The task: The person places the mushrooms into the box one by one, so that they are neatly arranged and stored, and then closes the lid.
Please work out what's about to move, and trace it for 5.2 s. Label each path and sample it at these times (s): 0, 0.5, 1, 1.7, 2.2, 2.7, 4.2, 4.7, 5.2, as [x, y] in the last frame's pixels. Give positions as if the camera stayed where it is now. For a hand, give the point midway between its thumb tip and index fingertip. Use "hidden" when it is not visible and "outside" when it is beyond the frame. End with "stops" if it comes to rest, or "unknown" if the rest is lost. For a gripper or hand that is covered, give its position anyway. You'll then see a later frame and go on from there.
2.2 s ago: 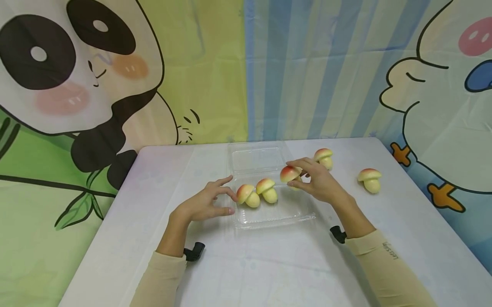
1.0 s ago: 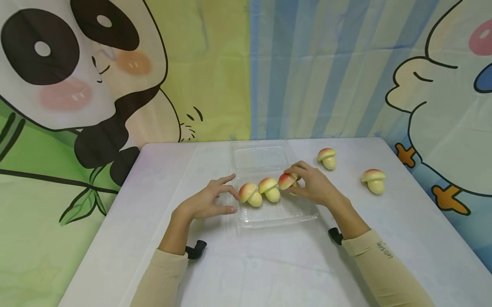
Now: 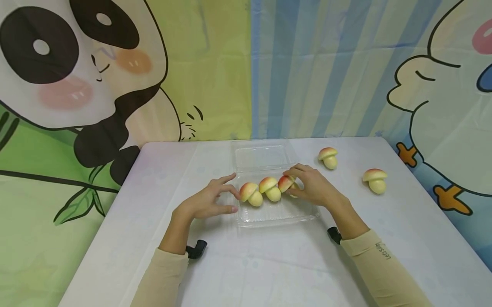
right hand: [284, 185] [289, 176] [309, 171] [327, 172] [342, 171] [355, 173] [368, 179] [368, 184] [366, 183]

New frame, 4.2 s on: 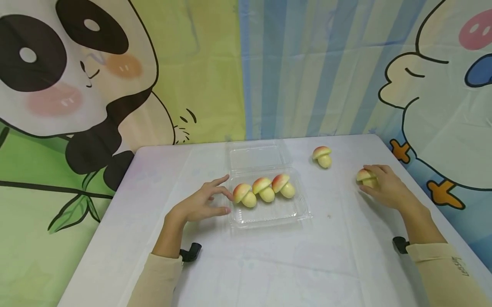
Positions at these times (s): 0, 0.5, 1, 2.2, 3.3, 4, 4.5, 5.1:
yellow toy mushroom with red cap: [367, 178] [367, 180] [366, 181] [337, 171] [308, 174] [295, 179] [282, 187] [268, 197]
right hand: [362, 177] [361, 181] [359, 180] [332, 169] [305, 171] [293, 177] [280, 186] [267, 196]

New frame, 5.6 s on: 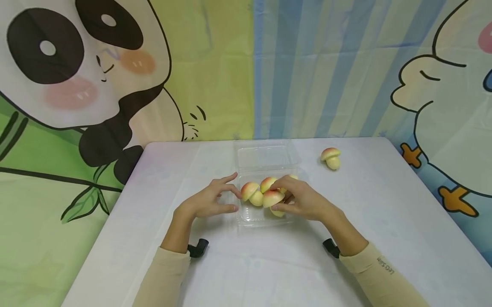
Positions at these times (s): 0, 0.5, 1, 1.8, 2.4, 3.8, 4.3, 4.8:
right hand: [270, 202] [269, 206] [267, 210] [280, 193] [297, 176] [324, 158] [326, 155] [329, 158]

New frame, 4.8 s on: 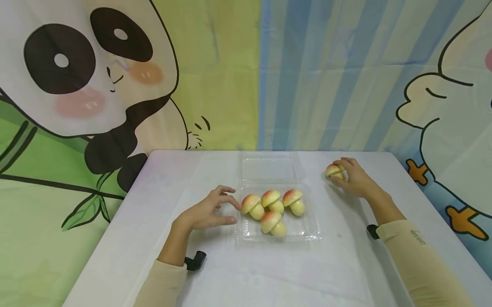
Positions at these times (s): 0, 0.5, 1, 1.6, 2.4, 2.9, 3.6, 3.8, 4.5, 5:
yellow toy mushroom with red cap: [335, 172] [337, 180] [337, 182] [333, 182] [317, 181] [313, 187] [300, 199] [300, 200] [296, 208] [295, 214]
right hand: [332, 171] [334, 178] [334, 178] [331, 179] [316, 179] [311, 186] [301, 199] [300, 200] [295, 208] [293, 214]

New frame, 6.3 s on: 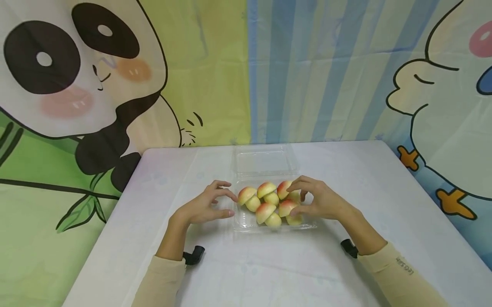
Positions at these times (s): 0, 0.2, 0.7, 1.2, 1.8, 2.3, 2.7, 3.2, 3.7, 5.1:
clear plastic box with hinged lid: [270, 193] [270, 193] [270, 193] [270, 193] [270, 188] [270, 184] [270, 183] [271, 187] [273, 195] [274, 200]
left hand: [233, 208] [234, 198] [230, 184] [239, 171] [239, 164] [237, 153] [227, 140] [224, 147] [223, 173] [229, 211]
right hand: [288, 204] [291, 188] [297, 159] [296, 156] [295, 151] [298, 138] [305, 132] [312, 141] [320, 166] [311, 202]

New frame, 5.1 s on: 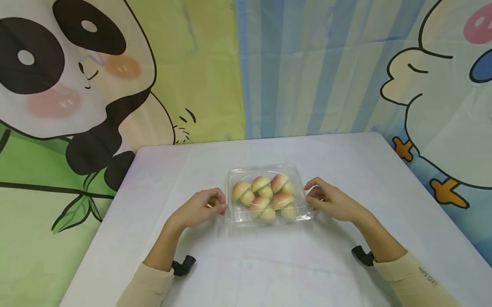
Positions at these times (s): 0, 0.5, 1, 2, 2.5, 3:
right hand: [305, 196] [305, 206] [305, 208] [304, 205] [305, 210] [305, 212]

